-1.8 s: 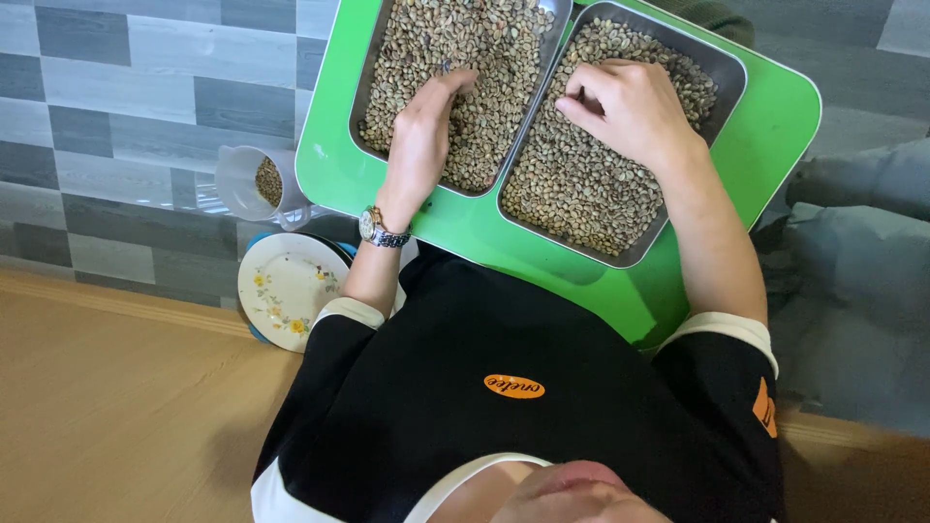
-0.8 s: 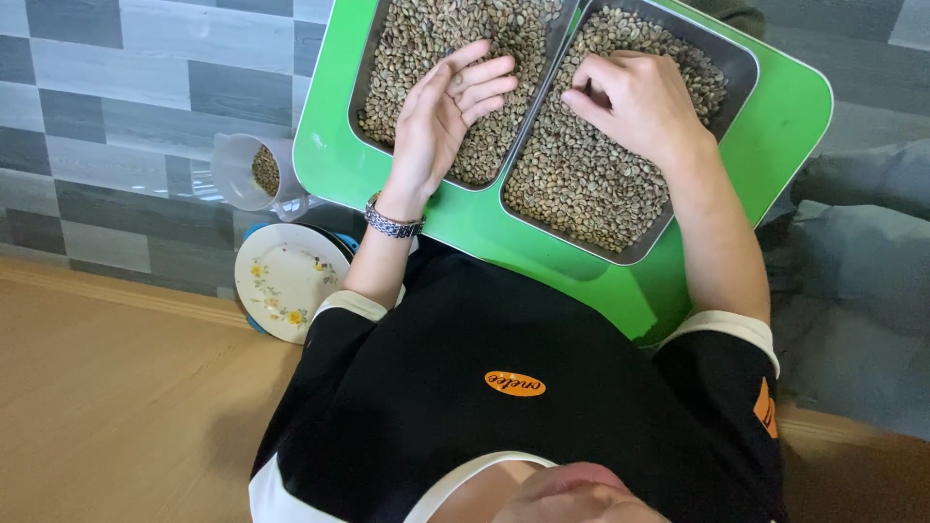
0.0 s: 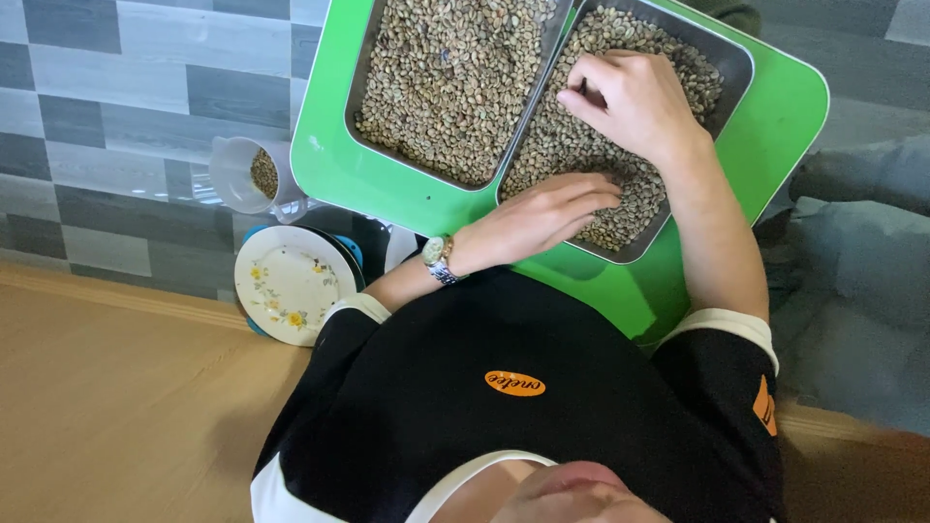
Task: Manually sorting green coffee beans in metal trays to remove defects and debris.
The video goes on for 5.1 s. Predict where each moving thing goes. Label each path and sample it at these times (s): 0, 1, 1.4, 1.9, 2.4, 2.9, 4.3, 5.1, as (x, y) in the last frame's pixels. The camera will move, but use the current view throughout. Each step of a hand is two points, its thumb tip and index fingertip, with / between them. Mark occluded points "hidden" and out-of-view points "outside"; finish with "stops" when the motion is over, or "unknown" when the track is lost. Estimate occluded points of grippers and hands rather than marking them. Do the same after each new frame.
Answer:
left hand: (590, 220)/(616, 197) (466, 90)/(474, 71) (477, 152)/(481, 130) (481, 77)/(513, 24) (485, 109)/(479, 73) (484, 96)/(489, 75) (588, 183)/(586, 175) (507, 122)/(489, 90)

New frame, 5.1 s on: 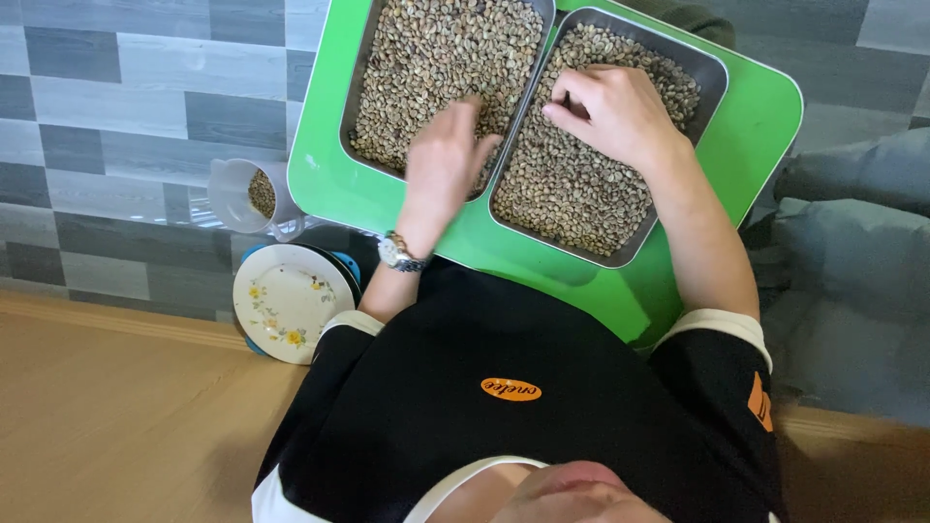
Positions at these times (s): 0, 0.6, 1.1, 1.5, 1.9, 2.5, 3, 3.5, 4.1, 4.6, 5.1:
left hand: (495, 135)/(476, 105) (473, 122)/(467, 119) (463, 116)/(458, 112) (469, 122)/(472, 114) (468, 126)/(475, 106) (469, 122)/(464, 113) (467, 116)/(465, 111) (480, 125)/(478, 120) (514, 154)/(520, 138) (469, 142)/(467, 132) (461, 127)/(471, 117)

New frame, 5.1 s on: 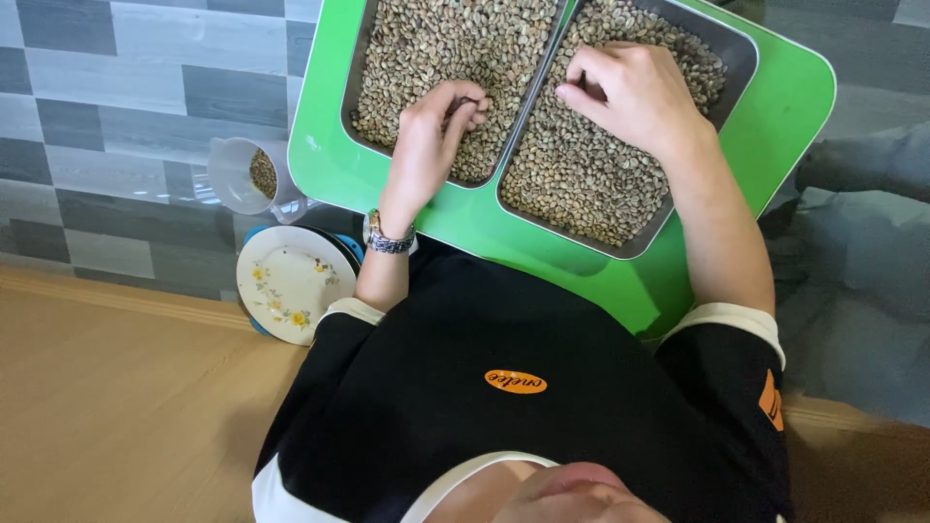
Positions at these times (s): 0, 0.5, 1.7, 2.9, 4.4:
left hand: (472, 110)/(483, 99) (456, 95)/(483, 83) (458, 115)/(468, 93) (562, 189)/(560, 178) (461, 100)/(462, 96)

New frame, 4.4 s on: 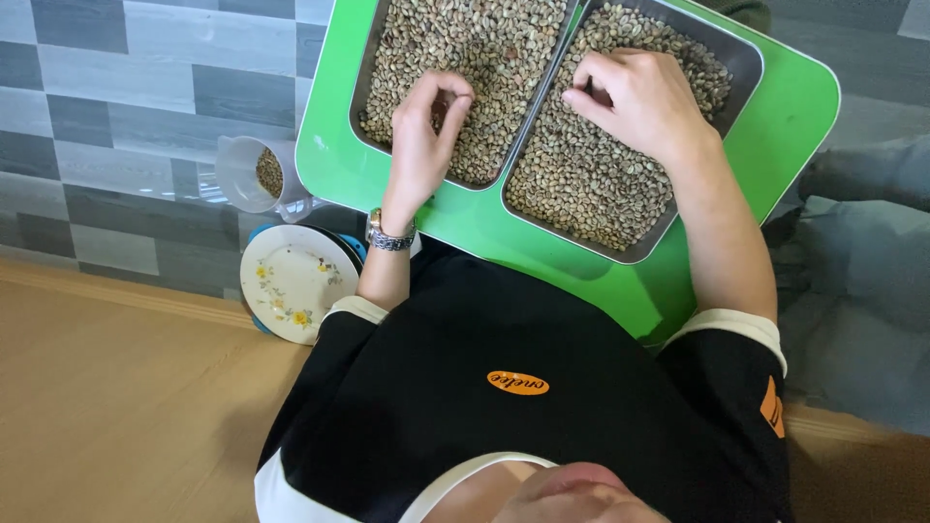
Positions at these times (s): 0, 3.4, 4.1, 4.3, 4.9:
left hand: (468, 100)/(468, 97) (498, 99)/(498, 83) (490, 105)/(498, 94) (497, 115)/(507, 104) (559, 163)/(556, 143)
right hand: (574, 89)/(589, 87) (652, 87)/(654, 70) unknown

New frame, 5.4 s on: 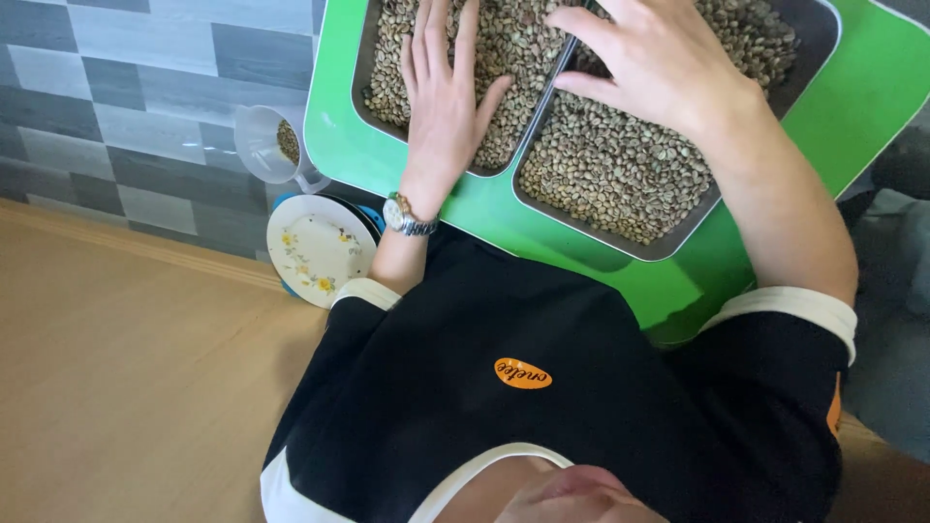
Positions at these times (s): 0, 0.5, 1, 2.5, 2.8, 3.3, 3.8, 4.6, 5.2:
left hand: (511, 74)/(472, 2) (516, 84)/(520, 45) (528, 72)/(544, 9) (496, 43)/(540, 13) (483, 53)/(528, 13) (473, 48)/(518, 7) (484, 52)/(526, 11) stops
right hand: (564, 77)/(558, 14) (560, 86)/outside (559, 89)/outside (550, 71)/(556, 50) (558, 79)/(553, 51) (562, 45)/(562, 41) (550, 59)/(538, 39) (556, 68)/(550, 62) (556, 90)/(549, 66)

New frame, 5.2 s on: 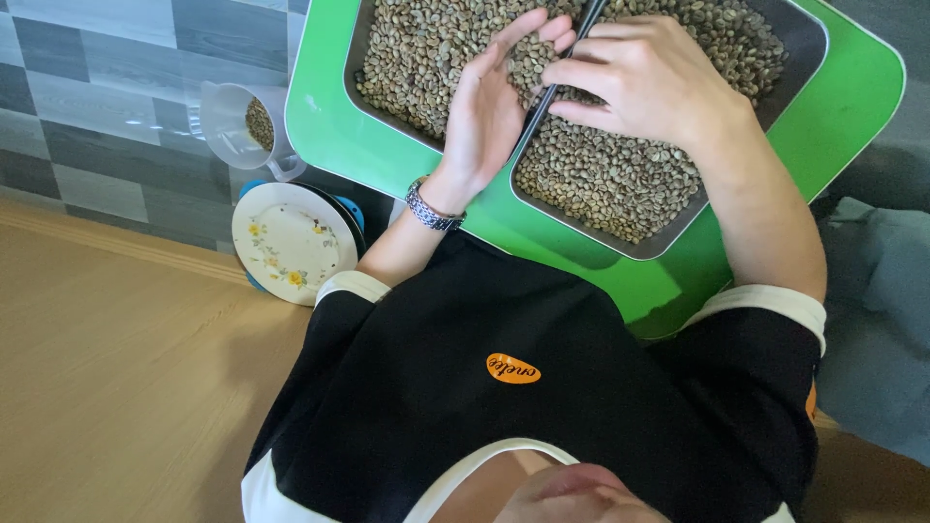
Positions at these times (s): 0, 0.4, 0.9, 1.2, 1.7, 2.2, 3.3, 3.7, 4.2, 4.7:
handful of green coffee beans: (527, 64) (529, 63) (529, 61) (526, 65) (507, 61) hidden hidden hidden hidden hidden
left hand: (499, 51)/(546, 11) (499, 52)/(546, 12) (499, 52)/(546, 10) (500, 50)/(546, 9) (485, 51)/(518, 8) (501, 103)/(496, 37) (509, 46)/(517, 22) (528, 60)/(533, 39) (529, 50)/(528, 43) (528, 57)/(538, 41)
right hand: (561, 96)/(556, 71) (561, 97)/(551, 72) (560, 104)/(554, 75) (558, 99)/(534, 55) (562, 65)/(551, 27) (566, 65)/(570, 41) stops

